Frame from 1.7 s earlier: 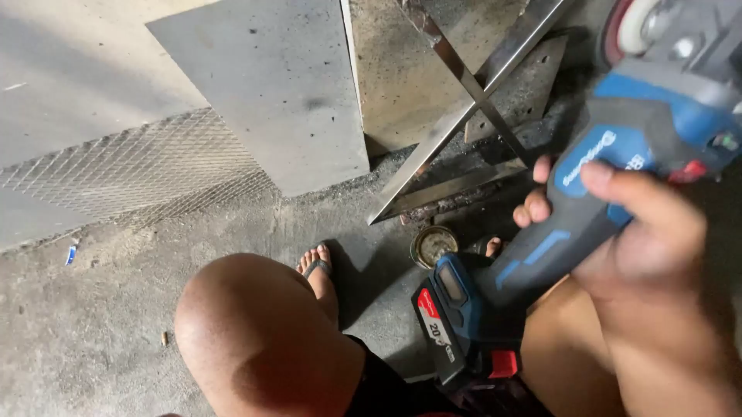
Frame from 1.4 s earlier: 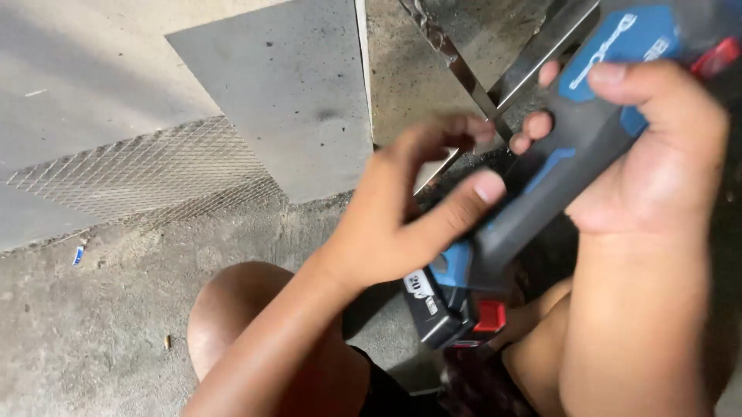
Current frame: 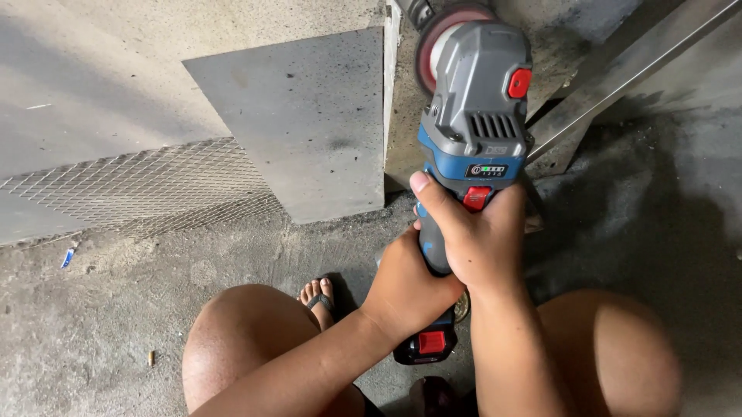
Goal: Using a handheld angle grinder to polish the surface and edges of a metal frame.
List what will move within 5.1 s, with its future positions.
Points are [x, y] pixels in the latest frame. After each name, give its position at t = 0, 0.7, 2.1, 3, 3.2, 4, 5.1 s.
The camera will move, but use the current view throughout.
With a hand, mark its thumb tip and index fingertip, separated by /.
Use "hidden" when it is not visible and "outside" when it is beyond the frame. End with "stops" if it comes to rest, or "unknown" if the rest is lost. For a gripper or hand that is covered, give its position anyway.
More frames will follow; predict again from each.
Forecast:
blue and gray cordless angle grinder: [461, 180] [452, 176] [458, 192] [442, 183] [440, 187] [445, 179] [513, 192]
left hand: [471, 268]/[443, 249] [461, 261]/[435, 240] [467, 274]/[439, 250] [469, 267]/[437, 246] [459, 272]/[428, 251] [463, 269]/[433, 249] [491, 280]/[463, 236]
right hand: [423, 184]/[438, 165] [408, 162]/[418, 169] [413, 181]/[462, 160] [388, 180]/[442, 154] [390, 180]/[443, 155] [392, 176]/[446, 145] [492, 162]/[525, 157]

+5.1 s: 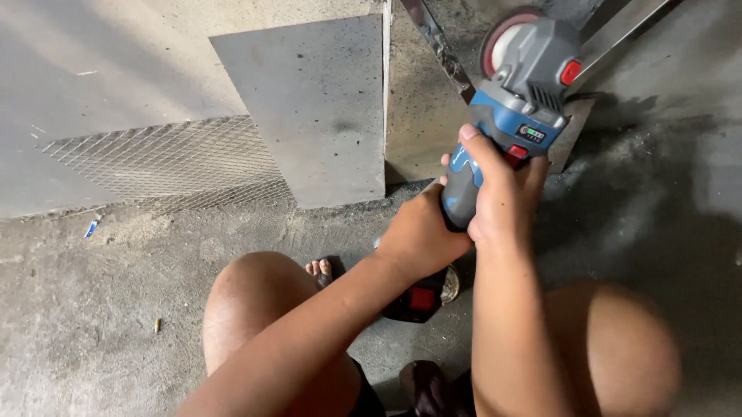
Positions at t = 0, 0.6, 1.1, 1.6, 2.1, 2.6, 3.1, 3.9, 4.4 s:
blue and gray cordless angle grinder: [487, 153] [460, 159] [451, 161] [451, 159] [443, 165] [441, 170] [440, 167] [444, 171] [444, 176]
left hand: [468, 231]/[448, 199] [448, 241]/[429, 206] [446, 233]/[422, 207] [443, 228]/[418, 200] [435, 235]/[408, 202] [431, 237]/[406, 204] [431, 234]/[408, 203] [422, 235]/[407, 202] [411, 239]/[396, 205]
right hand: [466, 122]/[497, 122] [428, 137]/[470, 132] [416, 141]/[454, 129] [416, 137]/[457, 124] [411, 140]/[448, 130] [410, 143]/[448, 136] [410, 140]/[450, 130] [415, 149]/[453, 149] [421, 155]/[449, 150]

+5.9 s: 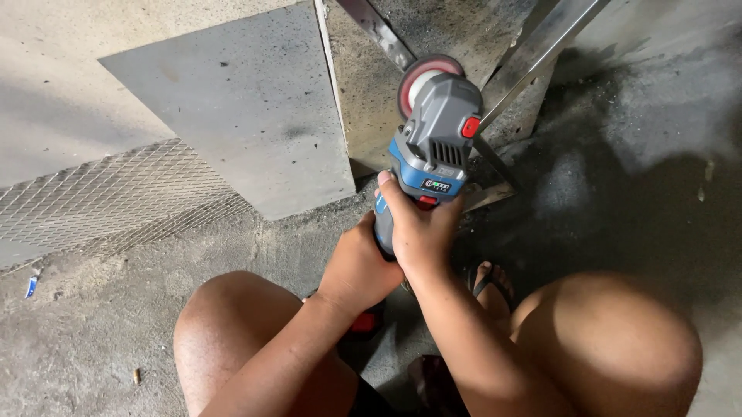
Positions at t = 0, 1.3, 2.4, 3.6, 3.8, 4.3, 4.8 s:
blue and gray cordless angle grinder: [417, 188] [419, 195] [411, 186] [404, 182] [406, 187] [401, 179] [394, 167]
left hand: [409, 259]/[385, 224] [400, 263]/[378, 229] [404, 258]/[375, 220] [402, 253]/[374, 214] [395, 255]/[369, 217] [403, 249]/[375, 210] [404, 236]/[368, 199]
right hand: [385, 170]/[417, 157] [389, 176]/[425, 163] [369, 168]/[410, 152] [359, 166]/[406, 145] [367, 168]/[408, 153] [355, 161]/[409, 137] [355, 155]/[381, 123]

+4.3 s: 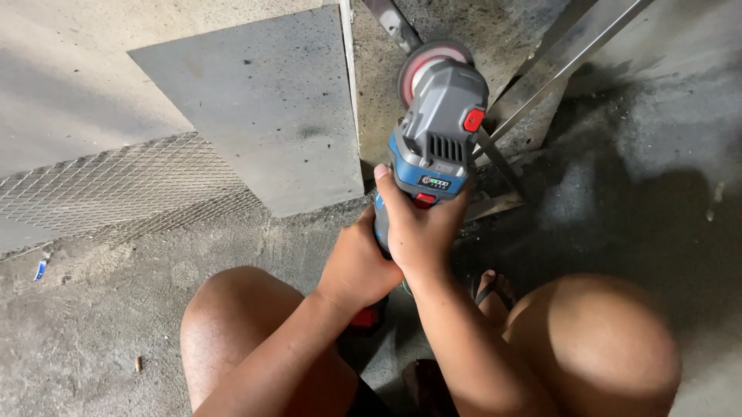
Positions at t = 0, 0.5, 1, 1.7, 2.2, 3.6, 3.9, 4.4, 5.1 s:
blue and gray cordless angle grinder: [417, 185] [412, 173] [413, 169] [400, 160] [400, 161] [430, 187] [423, 189] stops
left hand: [416, 255]/[387, 215] [417, 242]/[381, 203] [419, 240]/[383, 199] [418, 232]/[382, 197] [416, 231]/[381, 197] [411, 257]/[388, 222] [418, 255]/[388, 223] [407, 257]/[383, 223] [412, 256]/[384, 223]
right hand: [374, 166]/[428, 145] [376, 160]/[404, 130] [361, 149]/[418, 118] [346, 146]/[409, 111] [341, 144]/[405, 107] [396, 163]/[429, 152] [379, 172]/[431, 150] [381, 173]/[423, 157] [380, 173]/[424, 157]

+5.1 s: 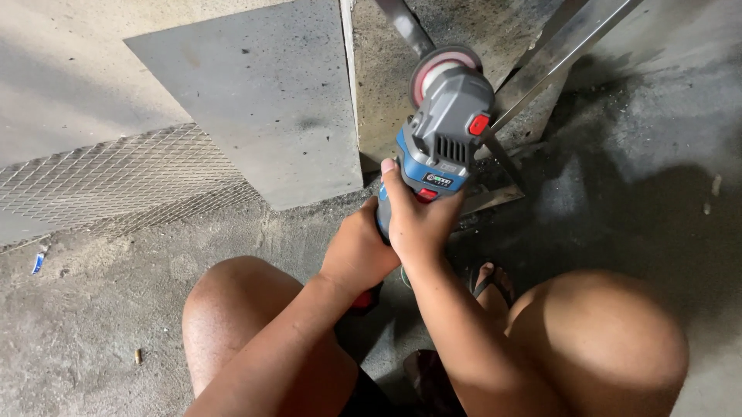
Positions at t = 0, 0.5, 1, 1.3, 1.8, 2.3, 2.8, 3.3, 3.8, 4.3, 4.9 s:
blue and gray cordless angle grinder: [421, 183] [413, 190] [416, 188] [405, 175] [405, 166] [425, 172] [435, 179] [437, 180] [451, 175] [518, 163] [543, 150]
left hand: [411, 245]/[384, 212] [407, 247]/[385, 221] [408, 251]/[386, 226] [414, 236]/[387, 214] [411, 233]/[375, 199] [414, 239]/[383, 208] [409, 239]/[385, 211] [413, 241]/[389, 211] [420, 255]/[398, 214] [515, 268]/[477, 233] [596, 251]/[539, 226]
right hand: [380, 161]/[425, 146] [378, 174]/[419, 155] [382, 166]/[433, 153] [360, 157]/[418, 130] [352, 144]/[407, 115] [385, 152]/[426, 130] [405, 153]/[438, 154] [413, 155]/[443, 159] [422, 150]/[455, 147] [526, 111]/[502, 80] [545, 46]/[502, 53]

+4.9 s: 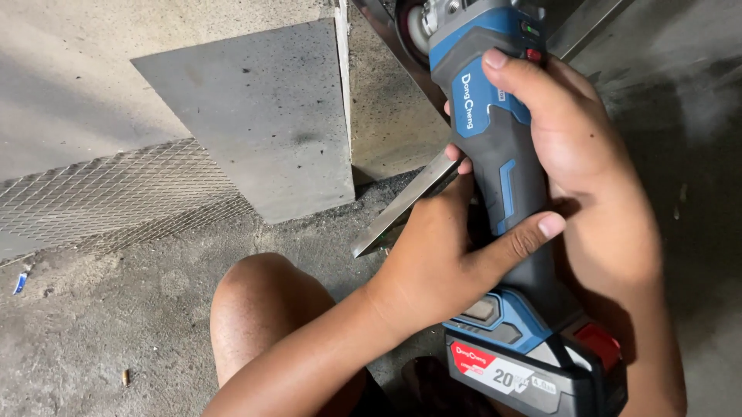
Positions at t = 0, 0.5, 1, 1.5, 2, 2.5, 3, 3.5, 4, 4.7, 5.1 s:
blue and gray cordless angle grinder: [506, 151] [534, 162] [528, 173] [541, 132] [540, 140] [542, 183] [484, 195] [444, 195] [433, 183] [451, 183] [465, 198]
left hand: [547, 230]/[506, 216] [577, 233]/[532, 227] [570, 236]/[531, 233] [583, 189]/[549, 194] [575, 189]/[554, 206] [569, 242]/[552, 246] [491, 267]/[482, 246] [444, 272]/[416, 242] [433, 261]/[395, 219] [464, 269]/[434, 235] [465, 266]/[450, 251]
right hand: [503, 65]/[472, 70] [521, 81]/[496, 87] [516, 99]/[501, 102] [518, 33]/[466, 54] [518, 51]/[478, 83] [529, 109]/[500, 127] [479, 146]/[485, 117] [424, 161]/[468, 152] [403, 159]/[443, 146] [427, 139]/[453, 136] [464, 142]/[466, 143]

